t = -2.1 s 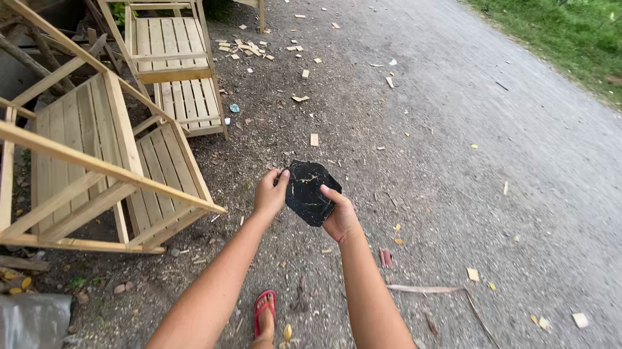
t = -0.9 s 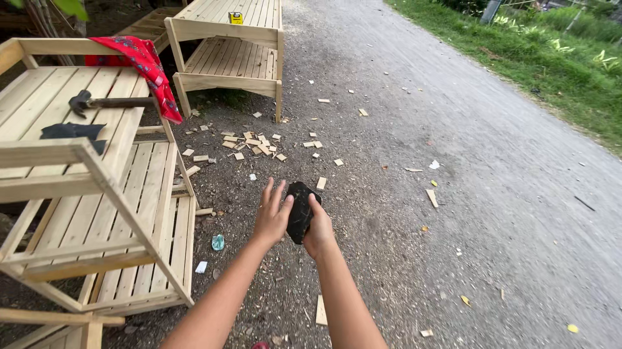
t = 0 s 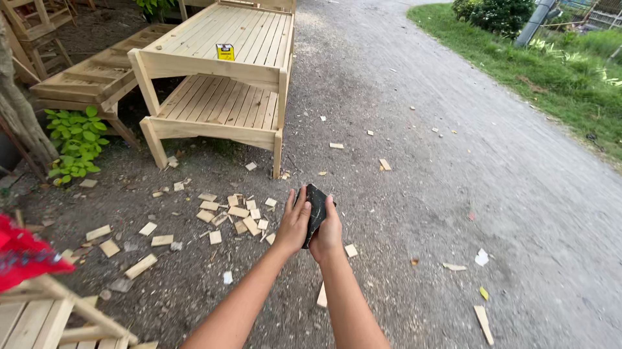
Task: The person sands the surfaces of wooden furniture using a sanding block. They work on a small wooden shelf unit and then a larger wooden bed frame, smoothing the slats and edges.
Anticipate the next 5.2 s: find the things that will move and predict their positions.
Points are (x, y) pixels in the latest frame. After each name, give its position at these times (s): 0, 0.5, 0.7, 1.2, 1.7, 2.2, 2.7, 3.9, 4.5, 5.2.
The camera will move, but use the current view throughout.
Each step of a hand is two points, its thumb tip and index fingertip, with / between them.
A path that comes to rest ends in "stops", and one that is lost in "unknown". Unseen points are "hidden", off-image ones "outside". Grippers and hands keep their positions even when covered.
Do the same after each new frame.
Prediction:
black and tan sandpaper piece: (314, 213) (320, 146) (332, 128) (333, 93) (314, 74) (308, 62) (297, 52) (271, 57) (268, 41) (285, 41)
small yellow-green leaf: hidden hidden hidden (284, 35) (284, 35) (284, 35) (284, 35) (284, 35) (223, 62) hidden
left hand: (306, 204)/(301, 188) (289, 143)/(285, 136) (300, 127)/(297, 124) (309, 95)/(306, 97) (296, 71)/(294, 75) (291, 63)/(289, 67) (280, 68)/(274, 64) (282, 69)/(278, 68) (219, 80)/(207, 79) (288, 64)/(284, 60)
right hand: (330, 198)/(308, 194) (339, 135)/(322, 133) (352, 118)/(336, 116) (348, 84)/(335, 83) (325, 65)/(314, 66) (318, 55)/(308, 55) (305, 44)/(296, 47) (275, 50)/(271, 58) (270, 39)/(267, 39) (288, 37)/(285, 41)

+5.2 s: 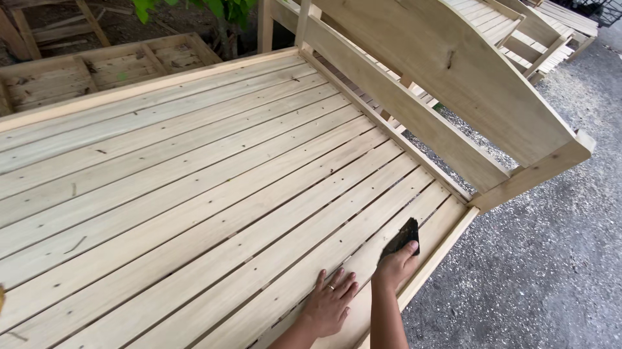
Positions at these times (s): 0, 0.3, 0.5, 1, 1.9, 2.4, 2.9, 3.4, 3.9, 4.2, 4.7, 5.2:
black and tan sandpaper piece: (401, 242) (428, 251) (429, 243) (431, 233) (466, 237) (402, 194) (323, 214) (359, 235) (443, 241) (504, 251) (511, 206) (511, 155)
left hand: (349, 309)/(356, 282) (325, 256)/(324, 231) (340, 256)/(338, 229) (366, 261)/(374, 242) (428, 233)/(434, 221) (215, 186)/(187, 175) (288, 220)/(274, 200) (312, 235)/(298, 215) (394, 229)/(385, 206) (475, 243)/(470, 220) (513, 187)/(502, 169) (505, 145)/(491, 134)
right hand: (416, 243)/(402, 237) (450, 257)/(435, 249) (455, 249)/(441, 245) (455, 239)/(439, 237) (485, 246)/(465, 242) (398, 207)/(397, 195) (313, 233)/(310, 206) (336, 245)/(343, 230) (456, 239)/(440, 237) (514, 246)/(502, 240) (516, 204)/(504, 200) (514, 155)/(512, 144)

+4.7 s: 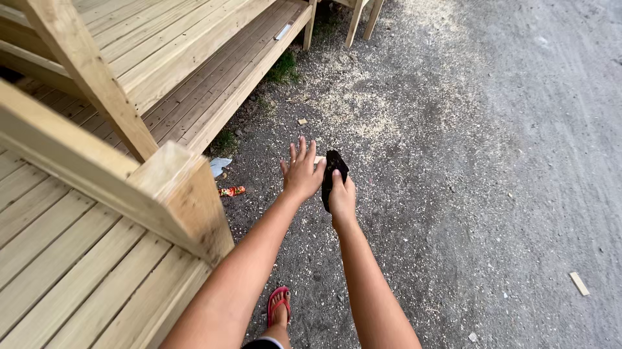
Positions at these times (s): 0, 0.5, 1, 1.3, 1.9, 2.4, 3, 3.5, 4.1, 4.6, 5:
black and tan sandpaper piece: (334, 177) (330, 112) (292, 57) (287, 39) (278, 16) outside outside outside outside outside outside
left hand: (324, 158)/(312, 139) (321, 102)/(309, 93) (284, 56)/(275, 57) (279, 47)/(269, 47) (272, 24)/(271, 37) outside/(291, 1) outside outside (274, 5)/(271, 5) (263, 22)/(258, 21) (254, 19)/(249, 18)
right hand: (336, 175)/(328, 172) (332, 111)/(328, 99) (298, 57)/(292, 55) (291, 38)/(286, 36) (282, 15)/(278, 14) outside outside outside outside outside outside

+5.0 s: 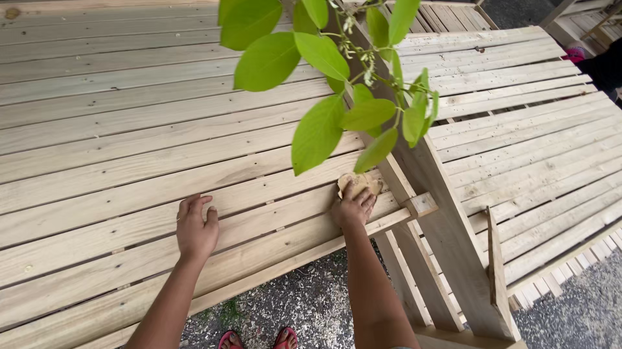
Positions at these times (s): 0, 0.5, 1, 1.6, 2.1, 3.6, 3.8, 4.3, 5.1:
black and tan sandpaper piece: (360, 187) (313, 174) (308, 168) (302, 132) (101, 184) (163, 165) (74, 311) (184, 243) (209, 211)
left hand: (213, 209)/(210, 199) (154, 217)/(148, 205) (149, 213)/(124, 195) (139, 224)/(103, 217) (127, 234)/(87, 233) (35, 302)/(15, 298) (21, 306)/(14, 300) (111, 247)/(81, 237) (116, 258)/(91, 243)
right hand: (323, 193)/(326, 176) (299, 189)/(304, 168) (300, 187)/(303, 168) (293, 151)/(289, 135) (122, 207)/(99, 202) (142, 192)/(136, 167) (101, 340)/(76, 334) (183, 238)/(173, 211) (179, 219)/(196, 187)

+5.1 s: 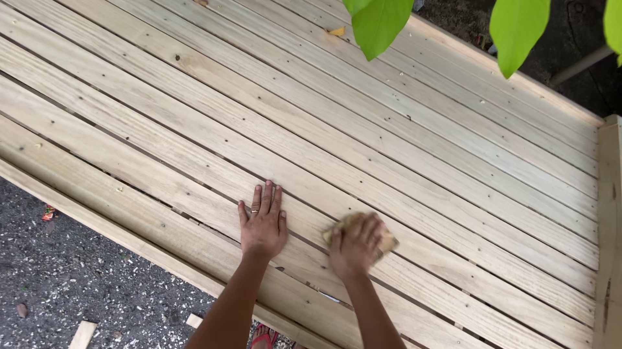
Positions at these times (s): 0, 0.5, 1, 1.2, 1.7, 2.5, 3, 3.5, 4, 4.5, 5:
black and tan sandpaper piece: (361, 238) (371, 243) (270, 162) (289, 225) (189, 182) (263, 214) (121, 143) (234, 215) (137, 135) (158, 101) (201, 168)
left hand: (281, 213)/(276, 186) (275, 209)/(260, 185) (263, 201)/(251, 179) (172, 208)/(135, 187) (164, 209)/(125, 214) (143, 185)/(123, 190) (136, 202)/(122, 202) (138, 205)/(125, 202) (141, 207)/(128, 207) (144, 206)/(129, 207) (139, 205)/(124, 206)
right hand: (338, 224)/(366, 209) (352, 247)/(362, 220) (257, 177)/(272, 143) (276, 238)/(285, 199) (182, 205)/(181, 169) (258, 229)/(252, 197) (112, 158)/(112, 127) (233, 232)/(220, 209) (132, 151)/(119, 132) (158, 112)/(143, 95) (211, 191)/(200, 180)

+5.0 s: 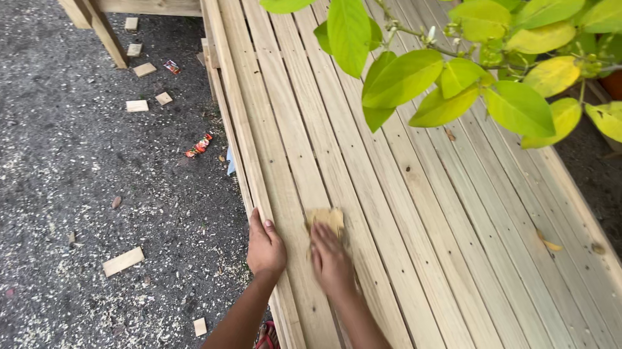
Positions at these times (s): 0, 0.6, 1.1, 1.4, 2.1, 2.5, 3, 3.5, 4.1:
black and tan sandpaper piece: (325, 224) (317, 198) (308, 158) (335, 194) (299, 198) (335, 315) (312, 202) outside (292, 202)
left hand: (267, 219)/(254, 207) (262, 218)/(250, 207) (262, 217)/(249, 206) (264, 217)/(251, 206) (266, 214)/(254, 202) (269, 206)/(257, 195) (280, 214)/(260, 199) (290, 263)/(273, 249) (275, 265)/(262, 249)
right hand: (317, 248)/(316, 231) (305, 218)/(310, 194) (293, 172)/(307, 147) (320, 204)/(330, 181) (284, 219)/(287, 191) (322, 346)/(325, 309) (294, 221)/(302, 194) outside (280, 213)/(284, 187)

